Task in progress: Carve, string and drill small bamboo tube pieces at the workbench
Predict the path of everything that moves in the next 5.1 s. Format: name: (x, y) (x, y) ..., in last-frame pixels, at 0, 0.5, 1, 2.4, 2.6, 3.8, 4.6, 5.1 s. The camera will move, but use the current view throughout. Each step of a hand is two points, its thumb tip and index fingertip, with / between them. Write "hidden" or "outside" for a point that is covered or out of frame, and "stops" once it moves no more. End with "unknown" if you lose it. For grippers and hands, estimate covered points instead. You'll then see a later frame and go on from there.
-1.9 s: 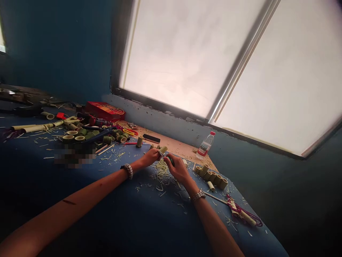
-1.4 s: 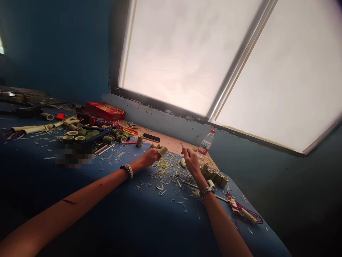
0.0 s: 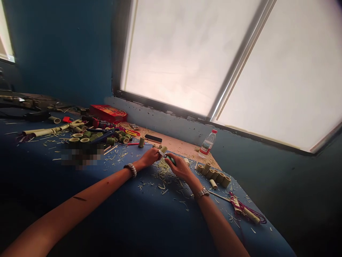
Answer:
green-handled utility knife: (170, 158) (170, 158) (179, 152) (171, 158) (170, 157) (172, 153) (170, 156) (173, 152)
right hand: (165, 158)/(163, 157) (164, 159)/(164, 155) (176, 152)/(175, 152) (165, 158)/(165, 157) (165, 156)/(165, 154) (170, 151)/(170, 151) (164, 156)/(164, 155) (170, 151)/(170, 151)

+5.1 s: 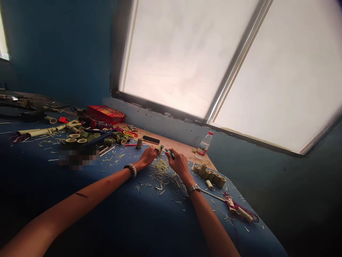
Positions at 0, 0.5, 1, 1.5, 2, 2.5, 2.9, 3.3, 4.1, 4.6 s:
short bamboo tube piece: (159, 149) (160, 148) (160, 147) (158, 148) (160, 149) (158, 148) (160, 148) (159, 147) (169, 146) (175, 150)
green-handled utility knife: (170, 153) (169, 156) (168, 155) (173, 153) (166, 157) (176, 152) (168, 157) (188, 151) (178, 159) (177, 160)
left hand: (158, 150)/(156, 156) (158, 151)/(155, 156) (157, 149)/(155, 156) (156, 150)/(154, 156) (157, 151)/(154, 157) (157, 149)/(154, 156) (160, 149)/(155, 156) (162, 147)/(154, 155) (167, 152)/(167, 153) (159, 152)/(160, 156)
right hand: (167, 152)/(168, 152) (163, 156)/(162, 156) (163, 155)/(163, 153) (168, 153)/(168, 154) (160, 157)/(160, 155) (172, 152)/(171, 153) (161, 156)/(161, 155) (181, 148)/(180, 151) (172, 146)/(171, 155) (177, 149)/(172, 151)

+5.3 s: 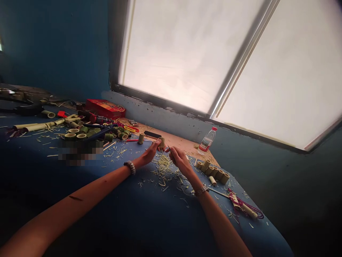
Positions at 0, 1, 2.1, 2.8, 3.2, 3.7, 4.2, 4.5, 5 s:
short bamboo tube piece: (162, 143) (164, 147) hidden (166, 149) (165, 148) (166, 152) (163, 146) (163, 147) (164, 149)
green-handled utility knife: (173, 153) (189, 148) (179, 150) (179, 153) (176, 154) (179, 151) (176, 152) (175, 153) (188, 148)
left hand: (161, 140)/(166, 149) (169, 151)/(167, 152) unknown
right hand: (171, 147)/(167, 154) (185, 144)/(182, 148) (174, 149)/(173, 153) (174, 150)/(172, 154) (173, 151)/(170, 156) (171, 151)/(171, 152) (170, 150)/(171, 155) (169, 152)/(170, 155) (181, 147)/(181, 150)

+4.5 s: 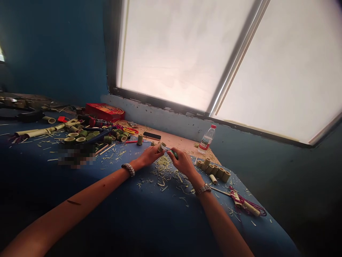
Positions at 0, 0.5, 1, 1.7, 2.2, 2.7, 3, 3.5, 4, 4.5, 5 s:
green-handled utility knife: (174, 153) (187, 147) (173, 153) (177, 149) (177, 156) (176, 151) (175, 152) (173, 154) (195, 142) (171, 153) (191, 148)
left hand: (165, 151)/(161, 153) (167, 151)/(160, 156) (165, 151)/(160, 155) (167, 155)/(160, 158) (168, 148)/(168, 148) (166, 146)/(164, 147) (165, 146)/(160, 153) (166, 152)/(162, 155) (167, 153)/(161, 158) (165, 151)/(160, 155) (165, 149)/(158, 156)
right hand: (167, 152)/(169, 155) (179, 146)/(179, 149) (167, 152)/(169, 155) (167, 147)/(169, 152) (168, 148)/(172, 156) (172, 146)/(168, 151) (168, 150)/(168, 153) (166, 154)/(168, 153) (185, 143)/(186, 145) (165, 154)/(166, 153) (184, 145)/(184, 149)

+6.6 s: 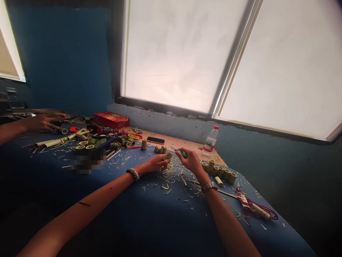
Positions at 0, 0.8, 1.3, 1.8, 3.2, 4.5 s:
short bamboo tube piece: (168, 156) (168, 150) (161, 148) (164, 153) stops
green-handled utility knife: (182, 153) (182, 159) (179, 153) (176, 159) (178, 154) (182, 151)
left hand: (172, 160)/(166, 164) (168, 147)/(169, 153) (170, 150)/(165, 153) (171, 159)/(164, 160) (173, 154)/(171, 151) (170, 152)/(163, 157)
right hand: (177, 153)/(177, 153) (172, 153)/(175, 160) (176, 150)/(173, 154) (169, 160)/(170, 158) (171, 153)/(175, 160) (180, 150)/(182, 151)

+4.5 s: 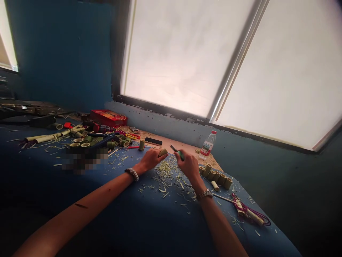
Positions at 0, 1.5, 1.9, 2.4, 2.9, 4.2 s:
green-handled utility knife: (180, 153) (174, 158) (175, 159) (177, 157) (175, 157) (177, 155)
left hand: (168, 154)/(161, 158) (168, 155)/(165, 156) (169, 157)/(166, 156) (167, 154)/(165, 156) (166, 155)/(164, 153) (169, 153)/(169, 152)
right hand: (178, 152)/(180, 153) (169, 157)/(169, 160) (169, 158)/(170, 159) (176, 153)/(177, 155) (169, 156)/(170, 157) (169, 154)/(169, 153)

